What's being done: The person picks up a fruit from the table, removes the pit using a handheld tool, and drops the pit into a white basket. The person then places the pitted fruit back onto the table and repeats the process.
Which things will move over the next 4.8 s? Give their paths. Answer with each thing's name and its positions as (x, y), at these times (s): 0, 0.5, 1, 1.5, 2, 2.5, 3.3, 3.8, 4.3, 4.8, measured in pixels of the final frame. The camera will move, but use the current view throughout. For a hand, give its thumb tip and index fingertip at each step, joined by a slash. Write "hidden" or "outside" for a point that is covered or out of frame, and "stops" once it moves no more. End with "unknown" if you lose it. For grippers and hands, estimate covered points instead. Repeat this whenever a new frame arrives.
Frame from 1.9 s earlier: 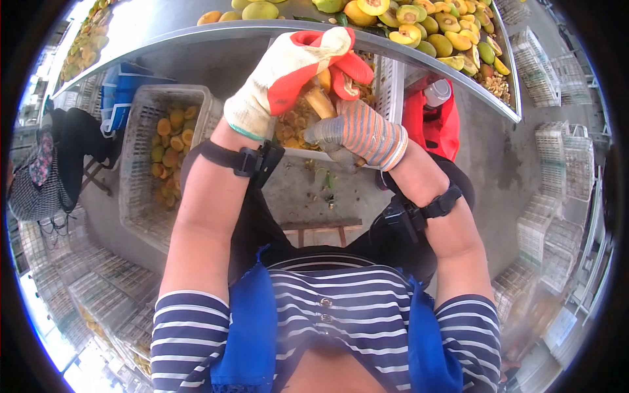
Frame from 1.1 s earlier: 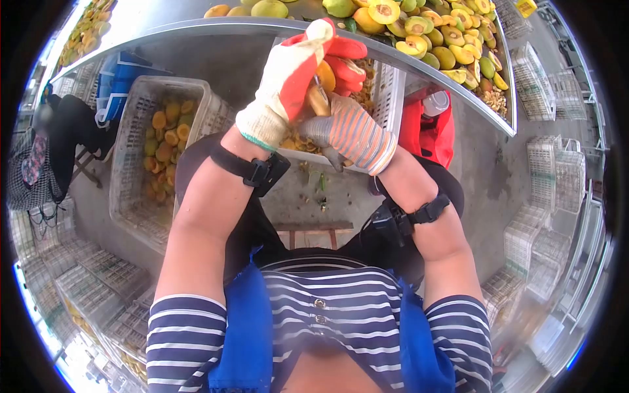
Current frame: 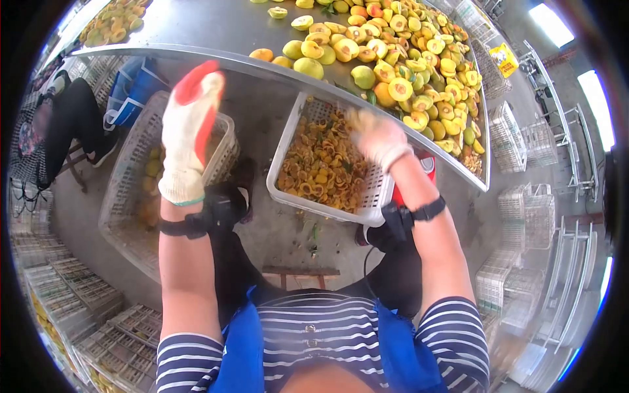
wooden-handled pitting tool: (355, 120) (320, 40) (382, 92) (374, 131) (369, 140) (370, 140) (360, 152) (353, 159) (357, 161) (364, 191)
yellow-green peach half: (309, 69) (313, 58) (330, 108) (363, 108) (367, 120) (372, 119) (369, 134) (367, 146) (360, 133) hidden
left hand: (217, 77)/(211, 67) (249, 64)/(253, 58) (319, 81)/(338, 76) (366, 84)/(375, 78) (376, 103)/(377, 83) (373, 97)/(380, 80) (396, 109)/(397, 121) (400, 128)/(396, 139) (369, 98)/(388, 110) (214, 95)/(198, 94)
right hand: (354, 133)/(353, 116) (307, 65)/(317, 56) (355, 117)/(359, 98) (361, 145)/(375, 133) (361, 158)/(371, 148) (357, 163)/(351, 161) (349, 175)/(343, 164) (344, 192)/(338, 182) (347, 183)/(347, 174) (370, 206)/(364, 197)

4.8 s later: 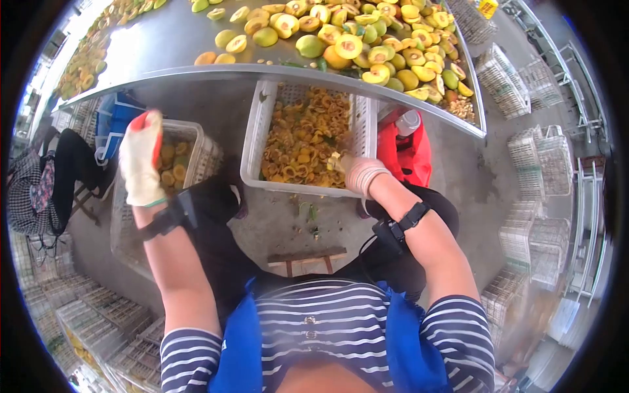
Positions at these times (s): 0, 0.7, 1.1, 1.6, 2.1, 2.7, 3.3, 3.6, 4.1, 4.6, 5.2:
wooden-handled pitting tool: (339, 162) (289, 54) (298, 105) (298, 118) (298, 118) (294, 130) (293, 142) (313, 128) (279, 111) (306, 97) (351, 99)
yellow peach half: (349, 46) (286, 82) (283, 94) (283, 101) (286, 99) (289, 110) (294, 125) (280, 105) (273, 113) (291, 106) (327, 112)
left hand: (156, 114)/(147, 116) (259, 69)/(252, 42) (263, 56)/(293, 47) (303, 73)/(314, 63) (285, 58)/(315, 57) (303, 66)/(325, 85) (311, 101)/(333, 102) (263, 60)/(298, 65) (262, 74)/(290, 75) (286, 73)/(308, 67) (339, 77)/(355, 80)
right hand: (348, 176)/(342, 168) (284, 80)/(293, 49) (298, 126)/(309, 106) (298, 138)/(307, 122) (285, 151)/(280, 140) (289, 166)/(277, 156) (296, 176)/(292, 168) (304, 151)/(305, 148) (270, 132)/(281, 109) (292, 109)/(302, 97) (341, 113)/(354, 99)

